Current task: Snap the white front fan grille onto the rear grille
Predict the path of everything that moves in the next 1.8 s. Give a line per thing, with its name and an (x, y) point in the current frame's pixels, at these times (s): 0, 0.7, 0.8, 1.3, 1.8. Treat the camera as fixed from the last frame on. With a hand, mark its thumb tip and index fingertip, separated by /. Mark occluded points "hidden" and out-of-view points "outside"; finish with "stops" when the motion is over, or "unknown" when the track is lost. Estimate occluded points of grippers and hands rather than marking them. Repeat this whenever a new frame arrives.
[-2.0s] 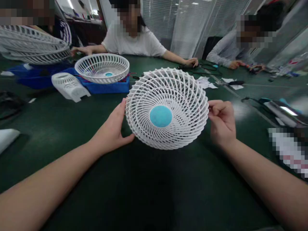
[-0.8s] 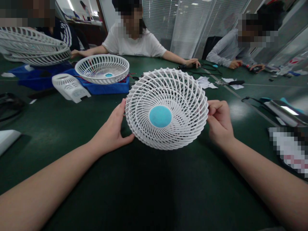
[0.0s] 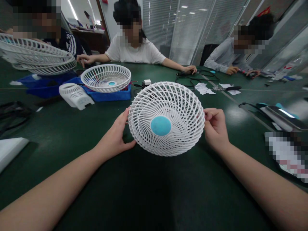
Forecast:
right hand: (202, 119)/(208, 120) (203, 121)/(204, 122) (201, 120)/(204, 121) (184, 135)/(179, 127) (185, 142)/(178, 123)

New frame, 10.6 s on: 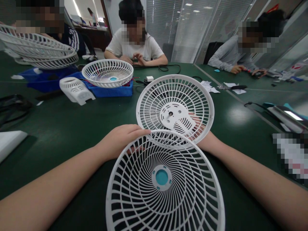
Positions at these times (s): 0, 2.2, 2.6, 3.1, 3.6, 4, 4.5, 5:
white front fan grille with blue cap: (163, 183) hidden (168, 113) (164, 114) stops
left hand: (143, 146)/(149, 132) (144, 141)/(135, 107) (143, 142)/(151, 124) (142, 140)/(148, 117) (140, 139)/(141, 113) (139, 141)/(143, 113) stops

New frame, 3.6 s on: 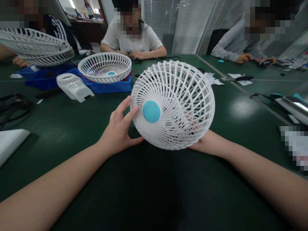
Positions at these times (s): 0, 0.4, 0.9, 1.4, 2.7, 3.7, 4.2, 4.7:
left hand: (141, 135)/(139, 107) (139, 136)/(141, 107) (139, 136)/(141, 107) (139, 135)/(141, 106) (140, 135)/(140, 105) (139, 134)/(141, 107) (142, 136)/(124, 96) (142, 136)/(126, 96)
right hand: (180, 143)/(172, 117) (180, 143)/(170, 124) (180, 143)/(170, 126) (181, 142)/(170, 124) (181, 143)/(171, 119) (191, 147)/(176, 119) unknown

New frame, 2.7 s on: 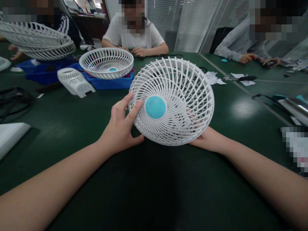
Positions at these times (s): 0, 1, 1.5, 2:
left hand: (141, 132)/(142, 101) (140, 131)/(143, 103) (142, 133)/(126, 92) (143, 133)/(128, 91)
right hand: (181, 141)/(172, 116) (191, 145)/(178, 117) unknown

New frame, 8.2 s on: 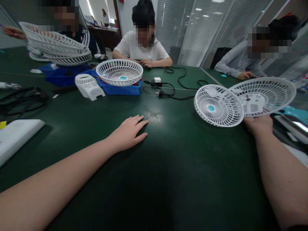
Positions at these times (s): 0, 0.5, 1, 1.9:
white front fan grille with blue cap: hidden (175, 113) (153, 179) (162, 192)
white rear fan grille with motor mount: hidden (208, 95) (200, 100) (178, 114)
left hand: (147, 134)/(148, 122) (130, 107)/(133, 102) (145, 125)/(149, 126) (150, 145)/(160, 138)

